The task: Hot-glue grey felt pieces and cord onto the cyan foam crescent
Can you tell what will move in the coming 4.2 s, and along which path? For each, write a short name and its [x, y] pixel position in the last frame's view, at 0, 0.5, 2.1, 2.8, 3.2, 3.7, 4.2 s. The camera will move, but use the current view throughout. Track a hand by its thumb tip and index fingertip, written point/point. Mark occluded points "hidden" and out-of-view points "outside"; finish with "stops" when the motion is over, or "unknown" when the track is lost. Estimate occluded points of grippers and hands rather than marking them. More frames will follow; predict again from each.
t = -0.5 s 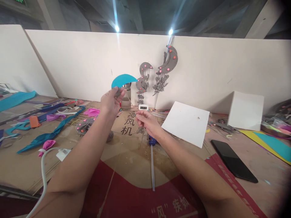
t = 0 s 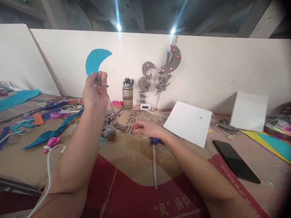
cyan foam crescent: [95, 59] [131, 86] [147, 106] [152, 108] stops
blue hot glue gun: [155, 141] [155, 141] [157, 113] [157, 116] stops
loose grey cord: [121, 127] [127, 135] [132, 133] stops
left hand: [93, 72]/[94, 74] [127, 93]/[128, 95] [145, 110]/[141, 110] [148, 111]/[145, 112] [146, 110]/[144, 112] [145, 109]/[143, 110] [146, 110]/[145, 111]
right hand: [135, 132]/[132, 130] [132, 149]/[130, 143] [153, 116]/[151, 119] [153, 120]/[152, 125] [153, 119]/[153, 126] stops

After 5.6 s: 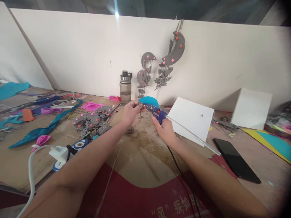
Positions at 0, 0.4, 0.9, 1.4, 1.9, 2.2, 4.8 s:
cyan foam crescent: [149, 101] [151, 102] [148, 99] [150, 101] [153, 104] [150, 101] [156, 98]
blue hot glue gun: [158, 113] [158, 114] [158, 113] [158, 113] [158, 115] [158, 114] [151, 130]
loose grey cord: [130, 130] [131, 131] [130, 130] [131, 130] [131, 131] [131, 131] [136, 136]
right hand: [153, 117]/[155, 125] [152, 117]/[152, 123] [153, 117]/[155, 125] [153, 118]/[153, 124] [152, 118]/[151, 120] [153, 117]/[153, 123] [153, 103]/[153, 107]

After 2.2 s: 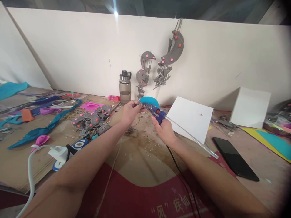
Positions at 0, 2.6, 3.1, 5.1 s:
cyan foam crescent: [150, 101] [155, 98] [157, 98] [146, 93]
blue hot glue gun: [157, 113] [151, 129] stops
loose grey cord: [130, 130] [135, 135] [135, 135] [137, 135]
left hand: [144, 104]/[142, 105] [147, 102]/[145, 104] [146, 101]/[144, 102] [150, 105]/[148, 108]
right hand: [152, 117]/[152, 122] [153, 103]/[152, 106] [152, 104]/[154, 108] [152, 105]/[151, 107]

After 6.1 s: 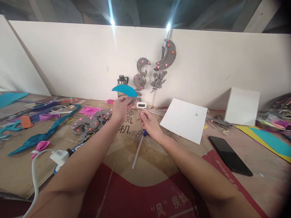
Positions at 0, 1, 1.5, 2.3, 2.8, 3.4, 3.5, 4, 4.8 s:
cyan foam crescent: [126, 90] [79, 68] [122, 95] [132, 107] [135, 108] stops
blue hot glue gun: [146, 132] [146, 132] [145, 128] [150, 116] [151, 119] stops
loose grey cord: [139, 131] [134, 130] [117, 148] [120, 147] [123, 146] stops
left hand: [133, 97]/[130, 100] [92, 74]/[93, 75] [130, 100]/[128, 103] [138, 113]/[136, 114] [140, 115]/[137, 116] [141, 116]/[139, 118] [141, 116]/[140, 118] [141, 116]/[139, 118] [139, 115]/[139, 115]
right hand: [140, 114]/[138, 116] [133, 136]/[129, 133] [147, 129]/[149, 126] [148, 121]/[147, 121] [148, 123]/[148, 124] [147, 125]/[148, 124] [147, 125]/[148, 124] [148, 125]/[149, 125] [149, 124]/[151, 123]

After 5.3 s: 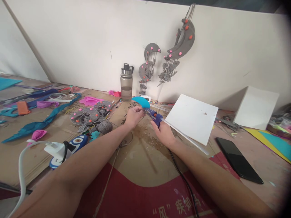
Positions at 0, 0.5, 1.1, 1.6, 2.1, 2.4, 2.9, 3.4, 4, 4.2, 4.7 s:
cyan foam crescent: [142, 102] [141, 101] [141, 101] [140, 100] [139, 99] [129, 87] [139, 75] [143, 77] [146, 81] stops
blue hot glue gun: [155, 116] [156, 116] [156, 116] [157, 116] [159, 115] [152, 119] [151, 129] stops
loose grey cord: [126, 141] [126, 141] [126, 141] [125, 141] [125, 141] [117, 143] [116, 142] [121, 142] [128, 139] stops
left hand: [145, 111]/[144, 112] [144, 109]/[144, 110] [145, 109]/[144, 111] [144, 108]/[144, 109] [144, 107]/[143, 108] [137, 97]/[135, 99] [141, 87]/[140, 88] [144, 91]/[143, 93] [152, 93]/[147, 95] stops
right hand: [152, 121]/[153, 121] [153, 121]/[154, 119] [152, 121]/[154, 119] [154, 120]/[156, 119] [155, 120]/[158, 119] [153, 124]/[154, 119] [152, 115]/[151, 112] unknown

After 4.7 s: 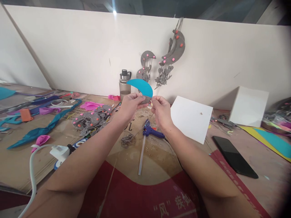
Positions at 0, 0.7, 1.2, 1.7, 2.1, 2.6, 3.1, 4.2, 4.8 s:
cyan foam crescent: [143, 87] [145, 89] [144, 89] [151, 95] [153, 95] [150, 91] [109, 61] [134, 84] [142, 103]
blue hot glue gun: [149, 130] [149, 130] [149, 130] [149, 130] [149, 130] [149, 130] [149, 130] hidden [156, 116]
loose grey cord: [128, 140] [128, 141] [128, 140] [128, 141] [131, 136] [134, 135] [141, 126] [120, 142] [121, 142]
left hand: [147, 96]/[144, 100] [146, 98]/[142, 98] [149, 103]/[143, 96] [146, 102]/[145, 101] [146, 99]/[144, 99] [144, 94]/[142, 97] [108, 74]/[109, 77] [130, 90]/[129, 92] [140, 107]/[137, 108]

